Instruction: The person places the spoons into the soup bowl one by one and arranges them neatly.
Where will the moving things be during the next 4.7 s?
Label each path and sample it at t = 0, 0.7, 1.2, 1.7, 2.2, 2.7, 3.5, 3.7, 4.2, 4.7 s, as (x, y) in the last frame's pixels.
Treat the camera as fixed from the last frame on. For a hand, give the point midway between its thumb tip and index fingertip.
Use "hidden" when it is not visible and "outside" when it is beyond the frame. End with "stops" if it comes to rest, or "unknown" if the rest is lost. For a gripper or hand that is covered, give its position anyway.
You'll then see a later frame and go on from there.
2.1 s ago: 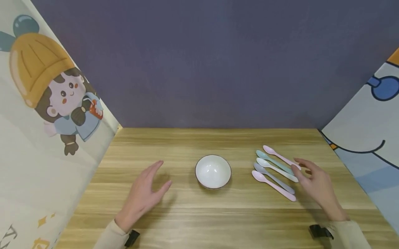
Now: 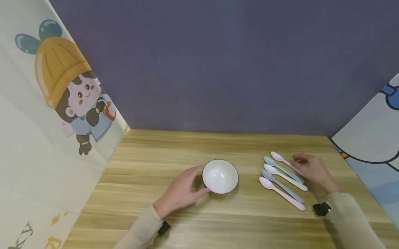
pink plastic spoon: (287, 163) (287, 163) (287, 163) (287, 162) (288, 162) (286, 162) (279, 164) (277, 164) (271, 159) (266, 158)
right hand: (295, 160) (293, 164) (293, 165) (293, 165) (294, 165) (291, 165) (284, 167) (281, 167) (275, 162) (270, 161)

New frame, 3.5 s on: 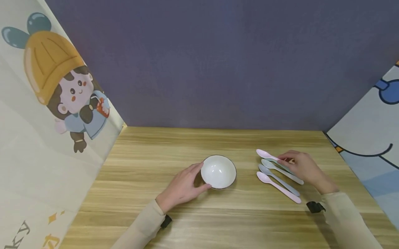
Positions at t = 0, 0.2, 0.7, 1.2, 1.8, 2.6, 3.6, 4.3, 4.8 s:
pink plastic spoon: (276, 159) (274, 159) (268, 155) (263, 154) (256, 156) (246, 163) (234, 172) (229, 177) (227, 177)
right hand: (281, 162) (278, 162) (272, 157) (268, 156) (261, 159) (251, 167) (238, 175) (232, 180) (231, 180)

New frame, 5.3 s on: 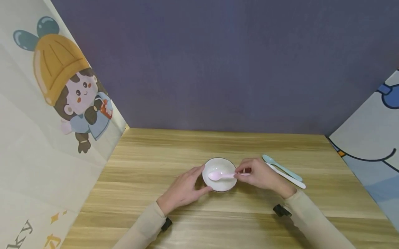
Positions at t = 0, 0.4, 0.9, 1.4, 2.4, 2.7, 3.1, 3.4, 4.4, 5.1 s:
right hand: (236, 178) (240, 171) (245, 167) (251, 165) (261, 164) (265, 165) (269, 166) (274, 166) (288, 166) (289, 166)

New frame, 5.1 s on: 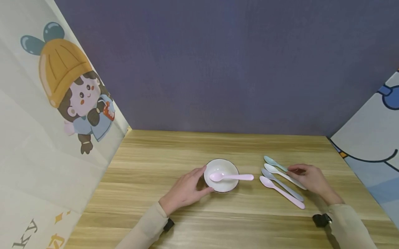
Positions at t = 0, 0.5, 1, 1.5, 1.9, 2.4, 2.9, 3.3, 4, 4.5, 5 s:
teal plastic spoon: (282, 167) (282, 167) (283, 168) (283, 167) (283, 166) (282, 166) (279, 166) (277, 166) (271, 166) (266, 165) (258, 167)
right hand: (291, 173) (291, 173) (292, 173) (292, 172) (292, 170) (290, 170) (288, 169) (286, 170) (280, 169) (276, 169) (268, 171)

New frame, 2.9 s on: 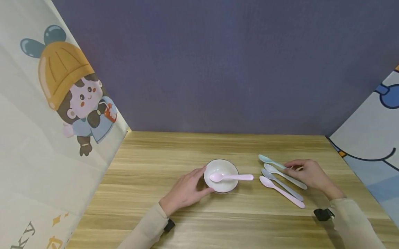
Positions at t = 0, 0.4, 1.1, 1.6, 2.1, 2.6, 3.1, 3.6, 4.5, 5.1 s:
teal plastic spoon: (279, 165) (277, 165) (271, 165) (266, 165) (258, 167) (251, 167) (240, 179) (231, 181) (225, 183) (225, 184)
left hand: (212, 178) (212, 178) (212, 178) (212, 177) (213, 177) (212, 177) (206, 185) stops
right hand: (287, 169) (286, 170) (280, 169) (276, 169) (268, 171) (260, 171) (249, 184) (240, 185) (234, 186) (233, 186)

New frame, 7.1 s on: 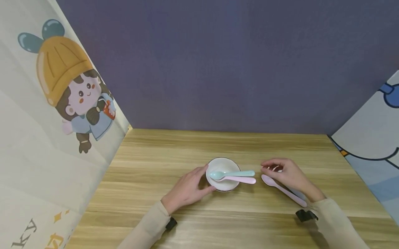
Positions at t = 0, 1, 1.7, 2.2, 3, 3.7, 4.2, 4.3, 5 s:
white plastic spoon: (283, 186) (283, 186) (283, 186) (283, 186) (284, 183) (285, 183) (281, 182) (281, 182) (277, 178)
right hand: (264, 170) (279, 174) (287, 180) (290, 182) (292, 184) (291, 184) (290, 184) (290, 183) (288, 179)

